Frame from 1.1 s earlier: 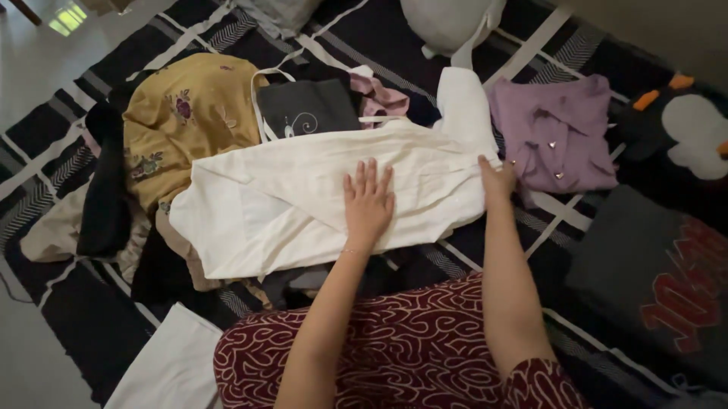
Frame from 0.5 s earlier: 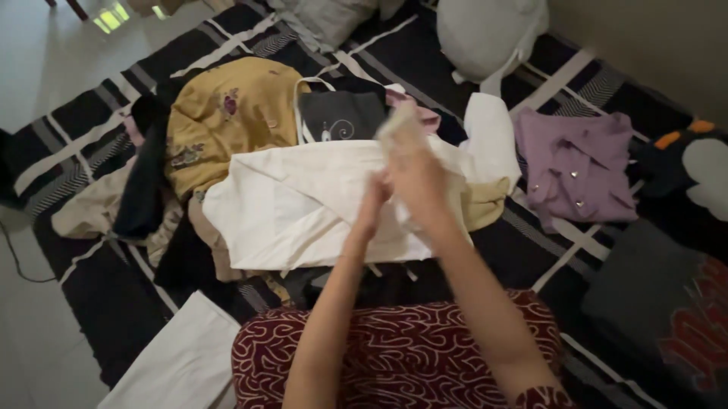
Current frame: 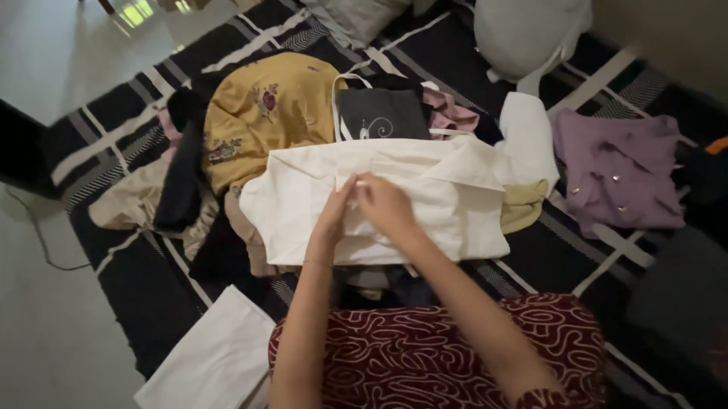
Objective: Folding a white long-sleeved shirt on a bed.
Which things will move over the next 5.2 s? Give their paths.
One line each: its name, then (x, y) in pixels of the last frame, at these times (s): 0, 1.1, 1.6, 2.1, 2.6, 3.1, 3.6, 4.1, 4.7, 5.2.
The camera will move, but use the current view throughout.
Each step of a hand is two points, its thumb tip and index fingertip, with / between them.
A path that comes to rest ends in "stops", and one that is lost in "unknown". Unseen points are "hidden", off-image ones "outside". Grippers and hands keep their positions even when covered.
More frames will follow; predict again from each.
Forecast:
white long-sleeved shirt: (370, 202) (390, 191) (399, 188) (391, 185) (401, 193) (394, 190) (391, 195) (391, 199) stops
left hand: (349, 177)/(361, 177) (516, 166)/(496, 137) (425, 188)/(422, 159) (422, 186)/(419, 158) (429, 186)/(415, 165) (431, 190)/(414, 164) (463, 184)/(460, 153) (495, 194)/(491, 169) (456, 167)/(455, 156) (498, 156)/(499, 142)
right hand: (365, 187)/(363, 180) (615, 187)/(634, 184) (515, 188)/(537, 181) (507, 192)/(542, 190) (545, 143)/(551, 132) (541, 170)/(555, 164) (539, 178)/(544, 180) (535, 175)/(540, 174) (447, 194)/(458, 170) (565, 178)/(581, 174)

